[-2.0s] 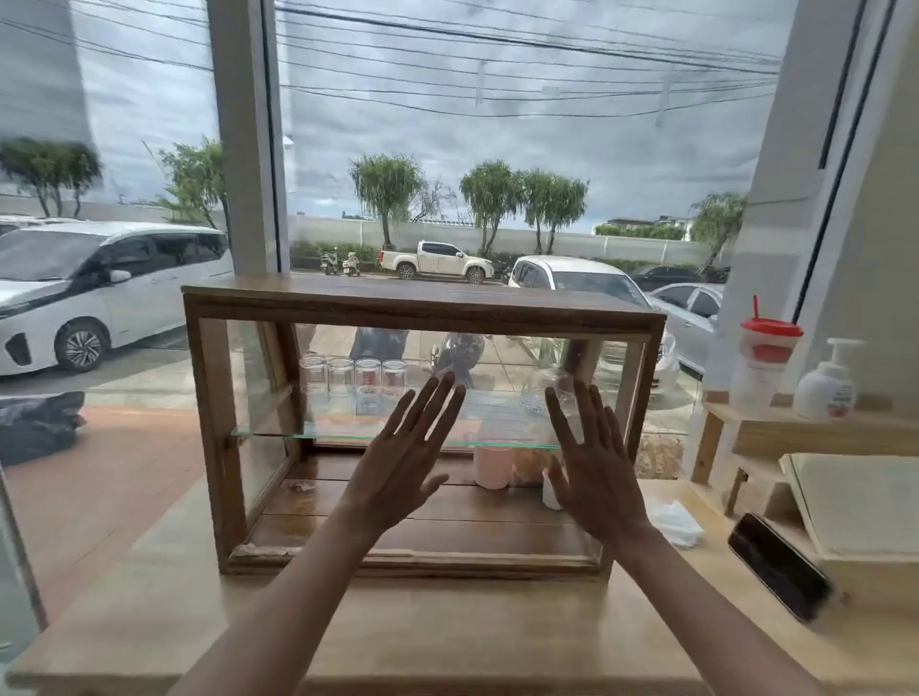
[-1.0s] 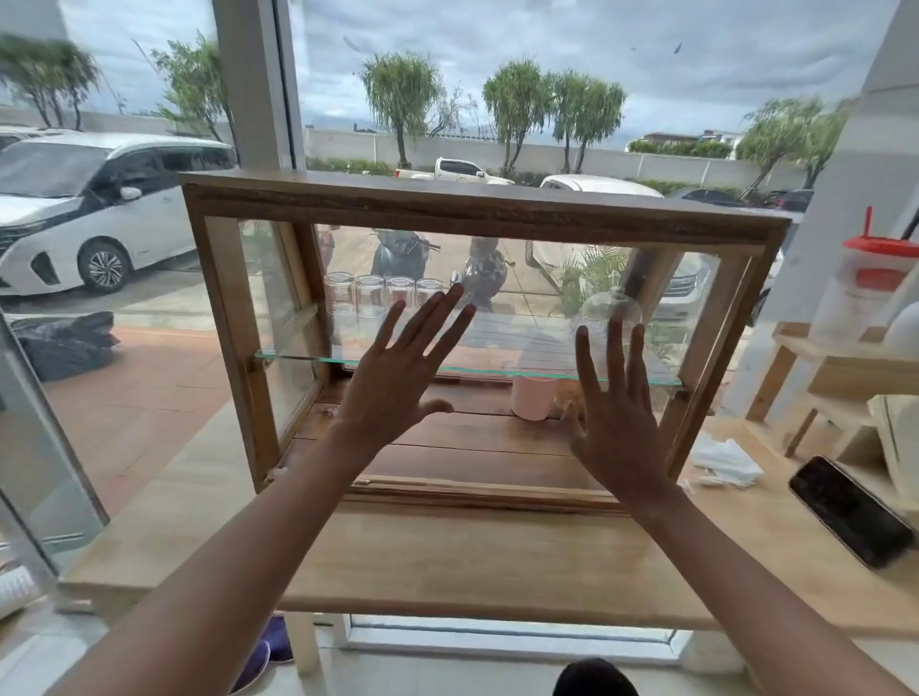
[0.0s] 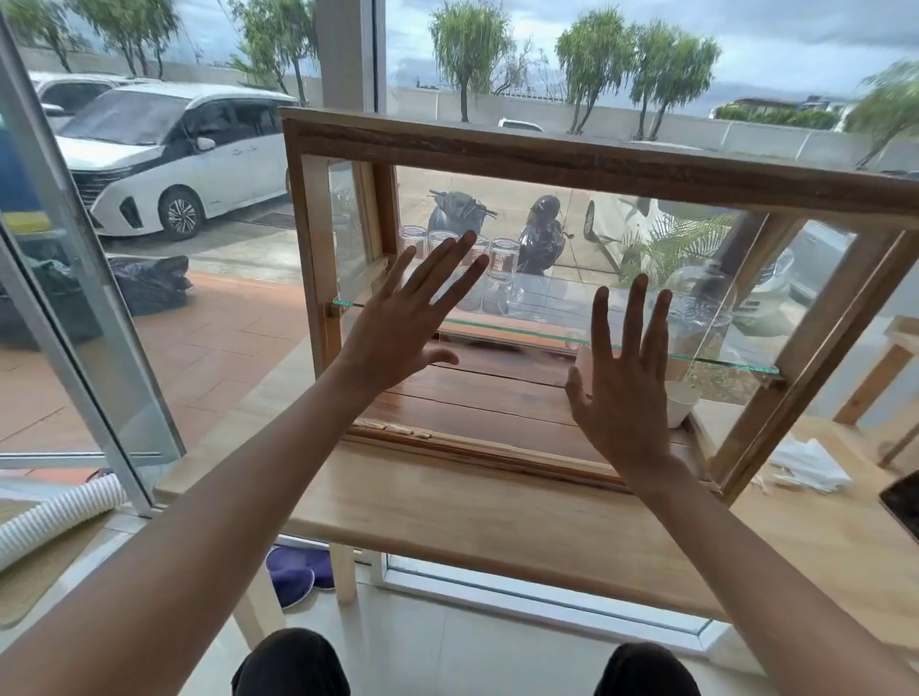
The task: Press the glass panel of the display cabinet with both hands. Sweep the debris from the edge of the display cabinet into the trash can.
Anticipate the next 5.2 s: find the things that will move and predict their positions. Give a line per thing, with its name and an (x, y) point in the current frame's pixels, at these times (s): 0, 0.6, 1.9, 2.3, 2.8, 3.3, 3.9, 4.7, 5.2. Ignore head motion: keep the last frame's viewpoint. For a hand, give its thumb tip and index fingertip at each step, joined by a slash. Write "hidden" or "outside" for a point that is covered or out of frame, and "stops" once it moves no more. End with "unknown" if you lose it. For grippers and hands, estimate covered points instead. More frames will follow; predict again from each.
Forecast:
pale debris scraps: (393, 428) (393, 428) (393, 428) (393, 428) (393, 428) (393, 428) (371, 417) stops
left hand: (460, 360)/(476, 254) (453, 359)/(467, 252) (431, 351)/(450, 248) (431, 353)/(447, 248) (365, 380)/(378, 332) (366, 433)/(368, 411) (364, 427)/(365, 415) (364, 434)/(371, 421) (367, 431)/(366, 426)
right hand: (581, 362)/(612, 289) (572, 361)/(603, 288) (559, 364)/(584, 288) (553, 363)/(580, 289) (498, 397)/(497, 349) (385, 443)/(386, 409) (393, 434)/(383, 422) (391, 418)/(387, 419) (392, 417)/(389, 416)

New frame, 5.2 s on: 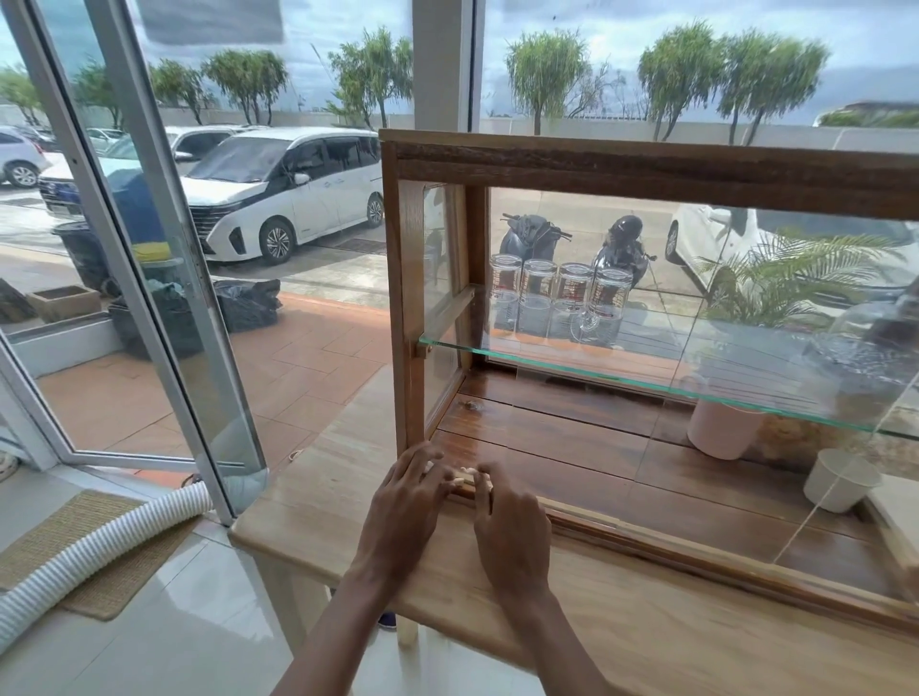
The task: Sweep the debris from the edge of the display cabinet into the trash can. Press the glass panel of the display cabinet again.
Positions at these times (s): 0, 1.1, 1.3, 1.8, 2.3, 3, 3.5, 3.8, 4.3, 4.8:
pale debris scraps: (462, 478) (186, 603) outside outside outside hidden hidden hidden hidden hidden
left hand: (447, 485)/(446, 478) (200, 608)/(198, 606) outside outside outside outside outside outside (247, 599)/(225, 528) (417, 516)/(434, 469)
right hand: (477, 473)/(473, 470) (268, 574)/(276, 575) outside outside outside outside outside outside/(188, 652) (386, 536)/(395, 491) (510, 514)/(482, 472)

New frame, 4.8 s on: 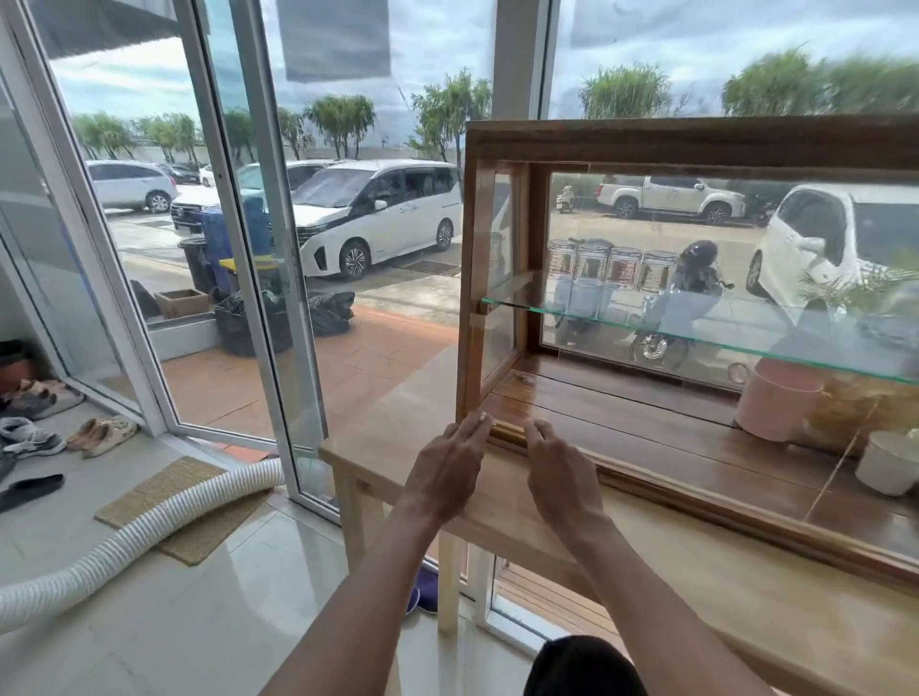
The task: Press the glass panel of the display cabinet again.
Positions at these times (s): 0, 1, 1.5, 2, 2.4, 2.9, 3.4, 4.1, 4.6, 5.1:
small white debris sliver: hidden (504, 426) (483, 418) (312, 452) (222, 600) outside outside outside outside hidden
left hand: (472, 446)/(488, 410) (475, 427)/(495, 417) (478, 421)/(478, 419) (314, 465)/(316, 457) (226, 598)/(228, 595) outside outside outside outside/(205, 649) (280, 524)/(247, 454)
right hand: (552, 452)/(530, 418) (551, 454)/(530, 444) (531, 454)/(525, 439) (405, 453)/(397, 437) (329, 572)/(316, 570) (312, 694)/outside (310, 675)/(303, 674) (321, 671)/(316, 667) (308, 650)/(329, 596) (374, 469)/(396, 406)

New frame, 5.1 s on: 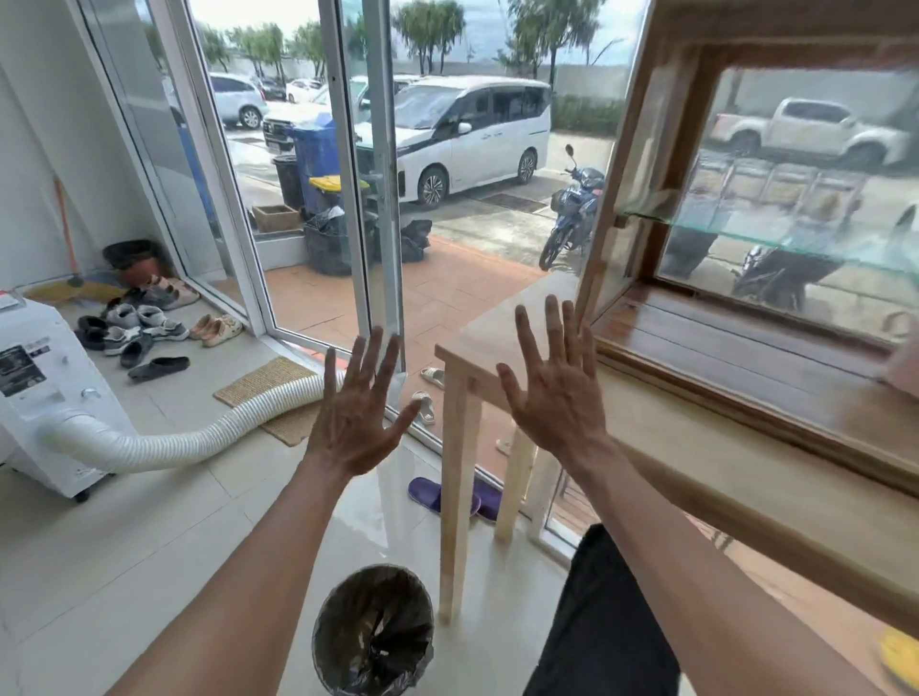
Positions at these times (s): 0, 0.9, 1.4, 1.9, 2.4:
left hand: (418, 399)/(392, 335) (812, 337)/(879, 177) (796, 335)/(872, 175) (739, 314)/(795, 166) (676, 298)/(707, 159)
right hand: (505, 363)/(529, 308) outside outside (894, 310)/outside (806, 291)/(880, 171)

